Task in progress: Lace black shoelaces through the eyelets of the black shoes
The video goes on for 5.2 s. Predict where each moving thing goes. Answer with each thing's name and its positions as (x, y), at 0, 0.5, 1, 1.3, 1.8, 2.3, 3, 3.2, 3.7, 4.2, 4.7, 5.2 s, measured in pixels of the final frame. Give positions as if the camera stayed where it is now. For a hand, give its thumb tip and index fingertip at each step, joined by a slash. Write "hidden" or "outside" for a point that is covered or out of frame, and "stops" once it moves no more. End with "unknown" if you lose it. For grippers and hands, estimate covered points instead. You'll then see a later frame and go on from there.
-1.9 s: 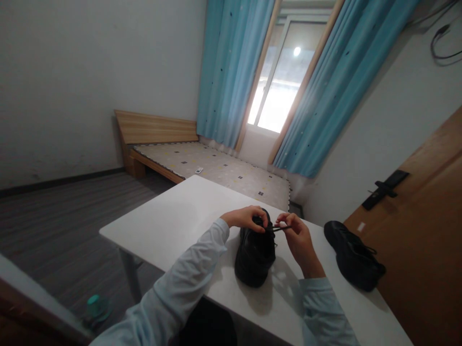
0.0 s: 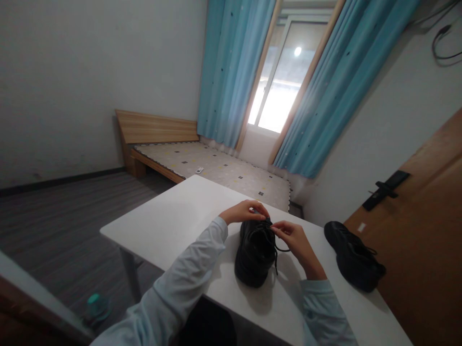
right hand: (271, 228)/(270, 229) (269, 227)/(271, 229) (270, 224)/(270, 227) (270, 221)/(271, 226) (269, 225)/(273, 218) (272, 222)/(276, 221) (273, 229)/(273, 229) (274, 230)/(274, 231) (283, 221)/(288, 225) (286, 220)/(290, 219) (284, 218)/(288, 219) (288, 225)/(283, 219)

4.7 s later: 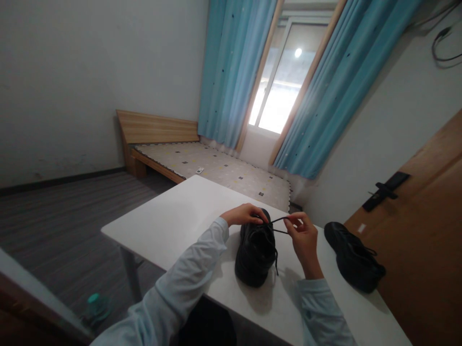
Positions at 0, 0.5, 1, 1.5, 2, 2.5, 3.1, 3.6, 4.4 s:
right hand: (284, 219)/(288, 220) (288, 225)/(283, 220) (272, 228)/(269, 221) stops

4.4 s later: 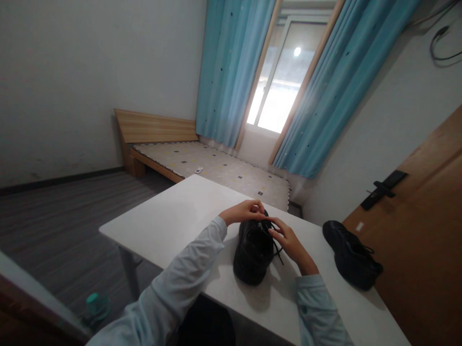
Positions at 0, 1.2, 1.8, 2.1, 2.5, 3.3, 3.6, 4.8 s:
left hand: (268, 220)/(263, 215) (255, 230)/(257, 219) (259, 212)/(255, 204) (260, 205)/(255, 198) (261, 204)/(257, 200) (259, 221)/(260, 218) (258, 217)/(261, 215) (260, 207)/(260, 216)
right hand: (268, 229)/(263, 219) (269, 229)/(263, 219) (269, 229)/(263, 219) (269, 229)/(264, 219) (272, 223)/(267, 219) (269, 225)/(271, 228) (268, 224)/(271, 228) (271, 223)/(272, 219)

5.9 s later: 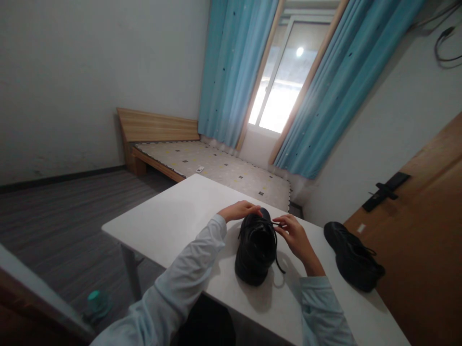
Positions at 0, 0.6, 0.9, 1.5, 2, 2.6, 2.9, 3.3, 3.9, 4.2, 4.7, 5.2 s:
left hand: (262, 207)/(261, 216) (262, 208)/(261, 216) (262, 208)/(262, 216) (261, 208)/(262, 216) (262, 208)/(262, 216) (262, 208)/(262, 216) (262, 209)/(262, 217) (262, 209)/(262, 216) (260, 223)/(259, 218) (260, 224)/(258, 219) (264, 217)/(261, 217) (267, 215)/(264, 215)
right hand: (274, 226)/(272, 222) (277, 227)/(277, 227) (282, 224)/(284, 224) (293, 219)/(294, 221) (276, 229)/(275, 226) (298, 216)/(299, 216) (297, 214)/(298, 214) (288, 218)/(289, 214) (266, 240)/(266, 218) stops

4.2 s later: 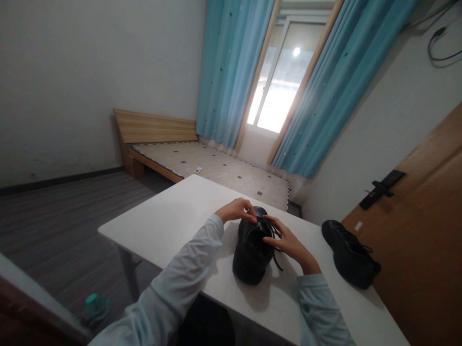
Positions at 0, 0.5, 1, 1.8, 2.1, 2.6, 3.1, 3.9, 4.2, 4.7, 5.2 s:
black shoelace: (265, 225) (264, 221) (263, 219) (262, 217) (262, 218) (261, 221) (258, 215) (256, 210) (257, 215) (265, 221) (269, 224)
left hand: (257, 223)/(256, 219) (261, 217)/(259, 216) (264, 214)/(261, 214) (261, 214)/(260, 207) (257, 216)/(259, 211) (256, 225)/(254, 216) (252, 202)/(247, 197) (247, 190)/(244, 185) (255, 195)/(253, 200) (259, 202)/(260, 211) (256, 215)/(260, 213)
right hand: (263, 239)/(263, 217) (263, 238)/(263, 217) (263, 238)/(263, 217) (264, 238)/(264, 218) (264, 239)/(263, 218) (264, 239)/(264, 218) (264, 239)/(264, 217) (264, 238)/(264, 218) (265, 234)/(264, 217) (274, 222)/(273, 219) (270, 223)/(271, 223)

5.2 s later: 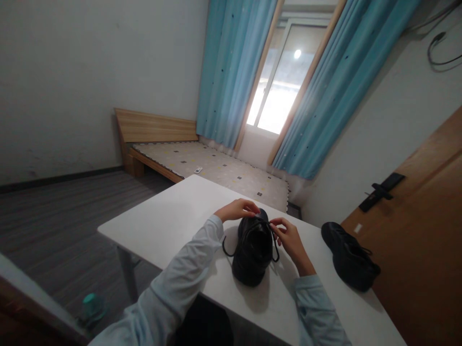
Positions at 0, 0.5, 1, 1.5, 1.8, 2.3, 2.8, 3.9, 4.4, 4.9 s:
right hand: (270, 224)/(271, 224) (269, 223)/(272, 228) (271, 220)/(272, 224) (271, 224)/(274, 217) (273, 222)/(275, 219) (272, 225)/(273, 226) (276, 226)/(279, 228) (288, 218)/(292, 223) (290, 220)/(293, 223) (279, 229)/(286, 235)

